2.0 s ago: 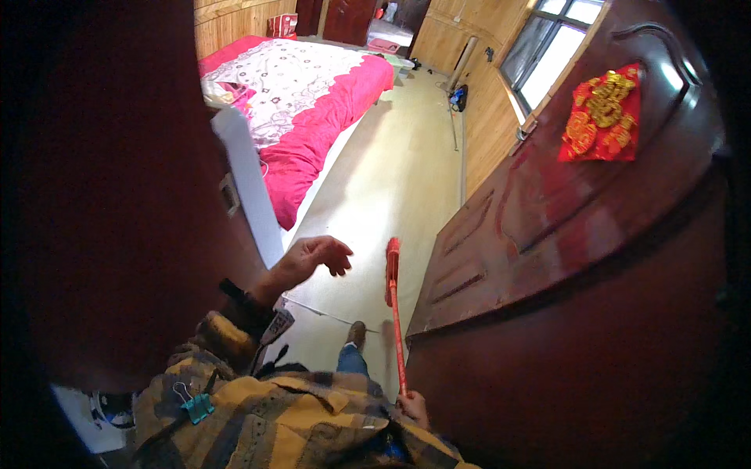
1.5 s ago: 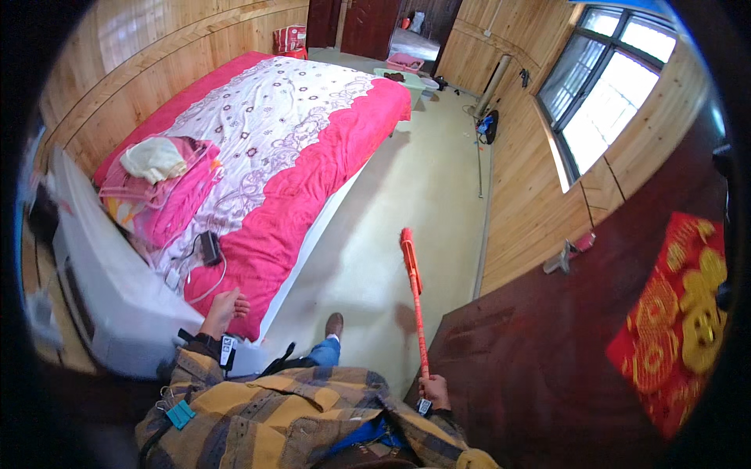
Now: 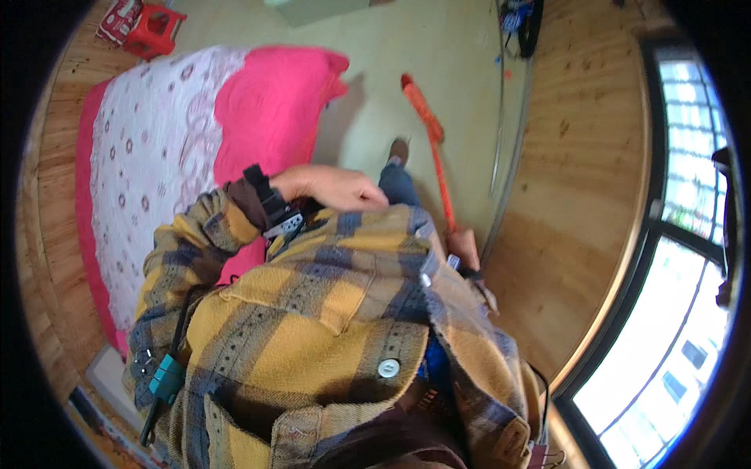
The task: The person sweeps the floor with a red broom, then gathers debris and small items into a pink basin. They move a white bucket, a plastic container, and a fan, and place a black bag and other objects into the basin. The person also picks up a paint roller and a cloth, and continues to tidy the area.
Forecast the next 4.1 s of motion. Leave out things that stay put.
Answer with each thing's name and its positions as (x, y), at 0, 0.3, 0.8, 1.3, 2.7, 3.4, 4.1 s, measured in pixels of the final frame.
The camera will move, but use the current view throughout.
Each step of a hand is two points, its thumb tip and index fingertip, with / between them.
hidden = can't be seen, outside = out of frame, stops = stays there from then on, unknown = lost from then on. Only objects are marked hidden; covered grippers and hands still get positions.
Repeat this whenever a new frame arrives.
red broom: (435, 147) (456, 55) outside outside outside outside outside
left hand: (377, 225)/(382, 228) (442, 76)/(448, 84) outside outside outside unknown
right hand: (445, 233)/(446, 238) (487, 138)/(487, 142) (500, 22)/(501, 26) outside outside outside outside

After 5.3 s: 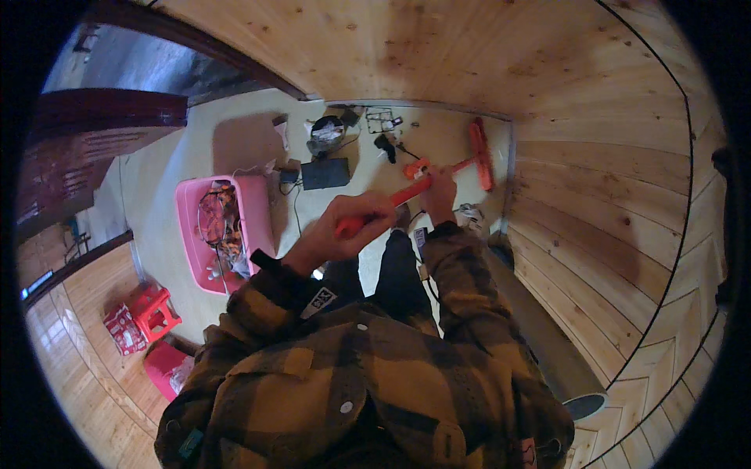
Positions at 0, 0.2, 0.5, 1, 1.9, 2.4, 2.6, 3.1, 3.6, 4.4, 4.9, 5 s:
red broom: (425, 183) (337, 172) (253, 202) (209, 245) (206, 207) (218, 228) (293, 214) (311, 252) (311, 212) (457, 230) (462, 193) (453, 199)
left hand: (392, 226)/(393, 222) (267, 239)/(268, 234) (196, 283)/(196, 280) (160, 329)/(156, 330) (183, 279)/(179, 276) (179, 333)/(171, 331) (236, 288)/(232, 281) (266, 387)/(265, 385) (275, 301)/(279, 299) (442, 301)/(447, 296) (430, 212)/(433, 209) (422, 254)/(425, 251)
right hand: (421, 178)/(424, 172) (334, 174)/(338, 170) (262, 206)/(266, 199) (233, 247)/(233, 240) (222, 211)/(220, 202) (238, 236)/(240, 227) (307, 211)/(313, 206) (308, 246)/(316, 240) (300, 209)/(306, 201) (439, 203)/(446, 204) (445, 176)/(449, 178) (435, 181)/(439, 182)

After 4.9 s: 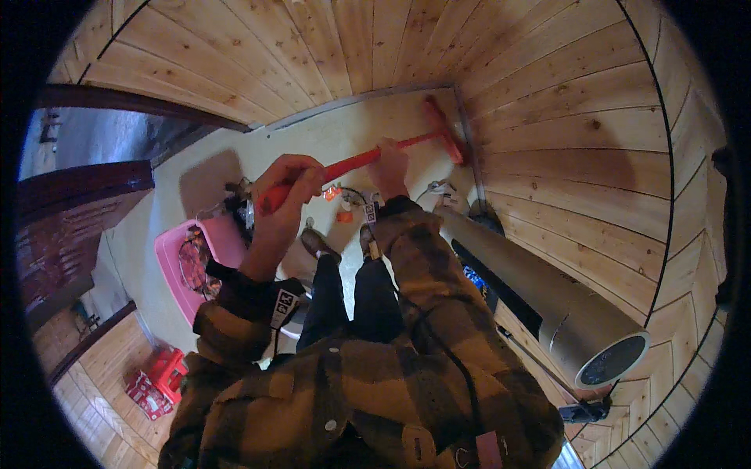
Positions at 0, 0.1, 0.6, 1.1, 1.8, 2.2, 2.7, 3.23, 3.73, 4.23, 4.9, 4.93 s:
red broom: (381, 152) (370, 161) (378, 173) (323, 190) (299, 250) (384, 227) (314, 255) (316, 266) (311, 333) (291, 302) (282, 298) (283, 302)
left hand: (318, 170)/(322, 166) (311, 213)/(314, 209) (324, 234)/(328, 230) (255, 295)/(253, 290) (212, 386)/(208, 379) (299, 343)/(301, 339) (273, 427)/(271, 417) (289, 405)/(284, 403) (287, 461)/(284, 461) (263, 451)/(260, 451) (263, 425)/(259, 425) (264, 430)/(261, 430)
right hand: (374, 148)/(379, 149) (365, 157)/(370, 157) (372, 158)/(380, 157) (306, 195)/(311, 189) (267, 275)/(270, 267) (370, 228)/(373, 224) (286, 289)/(291, 281) (295, 302)/(297, 296) (292, 377)/(294, 373) (264, 348)/(266, 342) (270, 344)/(268, 338) (271, 348)/(269, 342)

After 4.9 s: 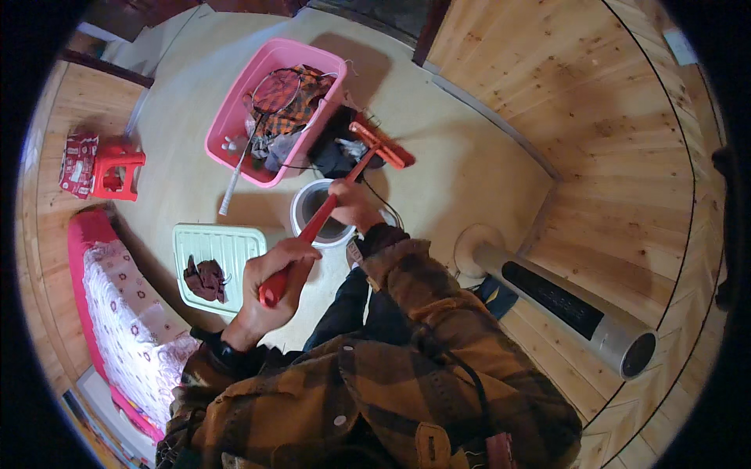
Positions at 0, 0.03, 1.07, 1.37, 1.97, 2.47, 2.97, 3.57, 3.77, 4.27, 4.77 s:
red broom: (344, 188) (342, 191) (490, 326) (492, 330) (387, 397) stops
pale green lidded storage box: (223, 266) (223, 266) (223, 266) (223, 266) (223, 266) (223, 266) (223, 266) (228, 266) (230, 278) (241, 314) (360, 260)
left hand: (308, 266)/(313, 260) (311, 274)/(317, 268) (234, 253)/(242, 232) (199, 263)/(205, 256) (194, 312)/(198, 309) (197, 332)/(197, 328) (187, 292)/(183, 289) (184, 262)/(190, 267) (185, 279)/(190, 281) (155, 318)/(161, 318) (216, 243)/(221, 243)
right hand: (327, 206)/(334, 198) (327, 209)/(334, 202) (518, 348)/(518, 340) (533, 364)/(533, 360) (499, 396)/(495, 397) (401, 288)/(403, 290) (299, 278)/(309, 277) (289, 279)/(297, 278) (295, 277)/(302, 277) (323, 329)/(332, 329) (477, 303)/(473, 297)

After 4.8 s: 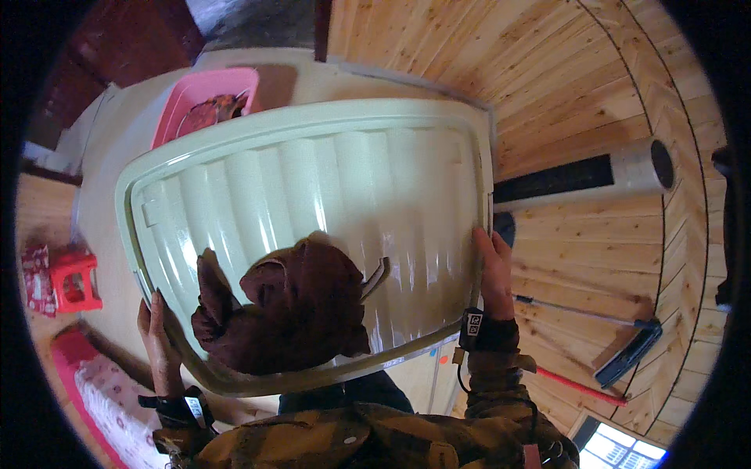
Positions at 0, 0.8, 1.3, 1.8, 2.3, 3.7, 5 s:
pale green lidded storage box: (311, 240) (416, 148) (480, 166) (480, 159) stops
pink plastic basin with clutter: (209, 106) (209, 106) (209, 106) (209, 106) (209, 106) (209, 106) (146, 186)
left hand: (153, 301)/(161, 301) (312, 109)/(304, 121) (412, 124)/(397, 137) (421, 129)/(402, 126) (239, 326)/(243, 323) (255, 335)/(258, 333) (161, 290)/(168, 296)
right hand: (479, 233)/(470, 234) (520, 169)/(508, 177) (559, 183)/(550, 188) (552, 175)/(552, 178) (419, 209)/(418, 202) (374, 133)/(373, 136) (224, 99)/(228, 96)

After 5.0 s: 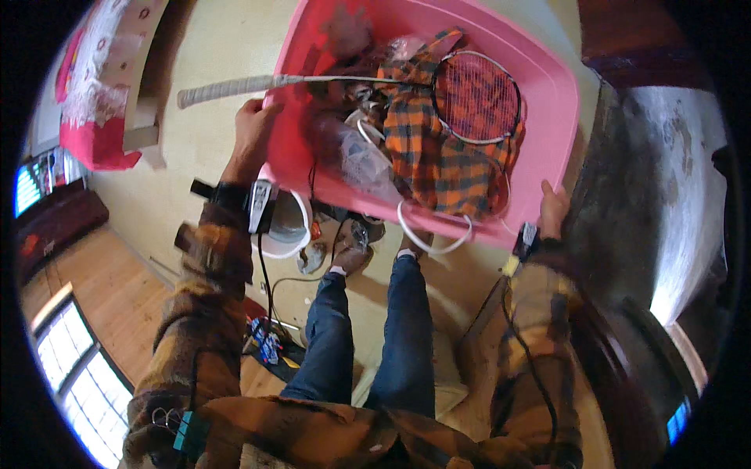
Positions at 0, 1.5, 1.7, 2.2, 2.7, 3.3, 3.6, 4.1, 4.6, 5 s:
pink plastic basin with clutter: (420, 123) (517, 422) (512, 415) (466, 260) (478, 277) (515, 457) (502, 458) (484, 429) (493, 468) (508, 460)
dark brown cloth: (401, 409) (401, 409) (401, 409) (460, 348) (451, 416) (461, 413) (435, 442) (421, 450) outside (480, 397)
left hand: (278, 104)/(275, 107) (497, 147)/(475, 120) (507, 151)/(475, 124) (488, 100)/(468, 67) (480, 114)/(470, 82) (538, 284)/(539, 243) (525, 351)/(526, 332) (506, 397)/(513, 381) (495, 415)/(507, 403) (442, 408)/(460, 395)
right hand: (544, 184)/(548, 182) (462, 428)/(464, 424) (457, 423)/(460, 419) (456, 348)/(473, 359) (459, 431)/(461, 428) (464, 435)/(469, 426) (443, 456)/(443, 447) (421, 453)/(420, 455) outside (494, 446)/(519, 445)

